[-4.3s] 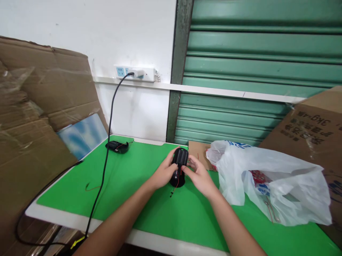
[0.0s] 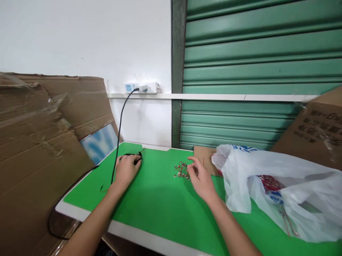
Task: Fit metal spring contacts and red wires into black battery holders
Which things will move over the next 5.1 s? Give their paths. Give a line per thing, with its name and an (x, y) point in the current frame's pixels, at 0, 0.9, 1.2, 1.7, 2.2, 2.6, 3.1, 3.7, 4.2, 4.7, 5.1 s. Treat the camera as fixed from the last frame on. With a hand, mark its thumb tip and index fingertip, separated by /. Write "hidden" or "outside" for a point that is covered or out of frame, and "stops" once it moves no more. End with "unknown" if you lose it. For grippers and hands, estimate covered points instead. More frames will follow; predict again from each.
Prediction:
black battery holder: (134, 158) (183, 166) (183, 166) (180, 159) (184, 174) (184, 167) stops
left hand: (140, 160)/(142, 158) (177, 152)/(185, 156) (183, 158)/(193, 169) (175, 152)/(182, 153) (182, 157)/(193, 165) (182, 159)/(187, 155) (186, 169)/(186, 155) stops
right hand: (188, 166)/(186, 161) (189, 172)/(189, 164) (189, 166)/(191, 160) (185, 166)/(187, 166) (190, 162)/(190, 164) (190, 161)/(194, 163) (190, 163)/(189, 161) (189, 167)/(190, 156) (190, 168)/(190, 156) (190, 167)/(190, 157) (190, 168)/(189, 160)

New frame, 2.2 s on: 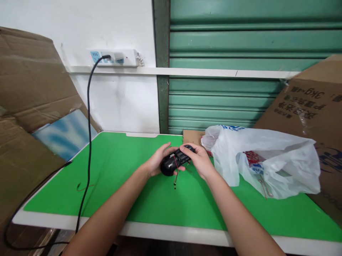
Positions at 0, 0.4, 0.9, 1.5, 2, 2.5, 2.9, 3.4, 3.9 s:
black battery holder: (176, 160) (175, 152) stops
left hand: (172, 142)/(184, 150) (172, 144)/(177, 141) (177, 154)/(177, 140) (173, 153)/(174, 139) (174, 154)/(175, 139) stops
right hand: (181, 147)/(180, 149) (181, 146)/(185, 148) (182, 148)/(180, 146) (180, 152)/(181, 140) (181, 153)/(181, 140) (181, 152)/(181, 142) (182, 153)/(180, 145) (181, 153)/(180, 146) (182, 153)/(179, 148)

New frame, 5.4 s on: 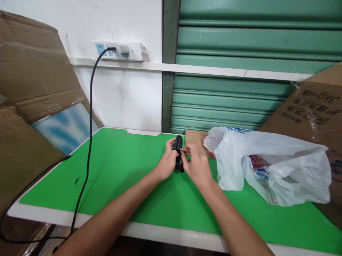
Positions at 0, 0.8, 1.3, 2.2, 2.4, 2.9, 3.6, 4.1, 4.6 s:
left hand: (177, 153)/(177, 140) (178, 153)/(177, 140) (179, 154)/(177, 140) (179, 153)/(178, 136) (179, 155)/(179, 137) (180, 152)/(180, 138) (181, 150)/(182, 137) (181, 150)/(184, 140) (182, 153)/(184, 140)
right hand: (184, 153)/(184, 149) (184, 152)/(186, 148) (184, 153)/(184, 152) (183, 150)/(182, 148) (183, 152)/(182, 152) (188, 146)/(188, 142) (188, 145)/(189, 137) (188, 146)/(188, 135) (181, 155)/(185, 136)

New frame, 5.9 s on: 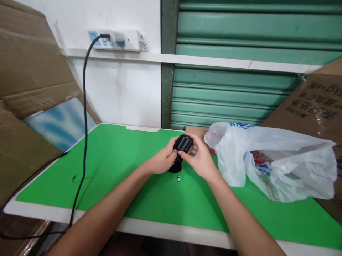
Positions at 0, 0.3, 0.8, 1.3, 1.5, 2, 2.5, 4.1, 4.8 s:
black battery holder: (180, 152) (181, 153) (179, 152) (179, 153) (180, 153) (161, 138) (165, 142) (171, 147) (174, 152)
red wire with spring contact: hidden hidden hidden hidden hidden (181, 151) (188, 151) (184, 144) (178, 150)
left hand: (179, 150)/(184, 138) (180, 150)/(184, 137) (178, 149)/(184, 138) (183, 150)/(187, 135) (185, 152)/(188, 136) (160, 134)/(164, 129) (167, 138)/(169, 133) (173, 137)/(184, 139) (177, 141)/(179, 147)
right hand: (180, 153)/(183, 135) (181, 153)/(184, 134) (182, 148)/(183, 133) (182, 148)/(184, 134) (182, 148)/(185, 134) (184, 157)/(184, 157) (189, 161)/(186, 163) (190, 140)/(193, 138) (179, 148)/(179, 150)

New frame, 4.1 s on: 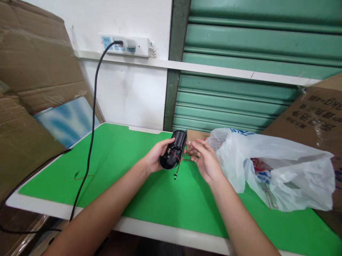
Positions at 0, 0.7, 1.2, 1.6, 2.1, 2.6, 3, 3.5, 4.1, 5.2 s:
red wire with spring contact: (186, 148) (180, 153) stops
left hand: (175, 140)/(186, 142) (179, 144)/(181, 150) unknown
right hand: (192, 143)/(195, 142) (181, 151)/(181, 153) stops

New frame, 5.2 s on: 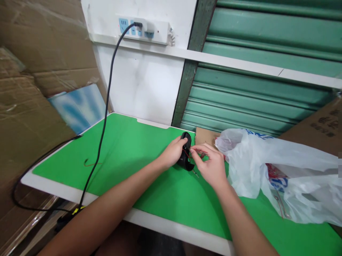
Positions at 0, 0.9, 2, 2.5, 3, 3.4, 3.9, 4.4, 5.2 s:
left hand: (187, 139)/(189, 142) (187, 138)/(190, 142) (187, 138)/(189, 142) (187, 140)/(189, 144) (188, 140)/(190, 144) (188, 140)/(190, 143) (187, 140)/(190, 145) (189, 141)/(192, 143) (196, 156)/(199, 134)
right hand: (193, 150)/(190, 151) (193, 151)/(190, 151) (194, 150)/(191, 151) (193, 152)/(190, 153) (193, 153)/(190, 154) (193, 153)/(190, 153) (192, 153)/(189, 154) (192, 154)/(189, 154) (197, 157)/(199, 133)

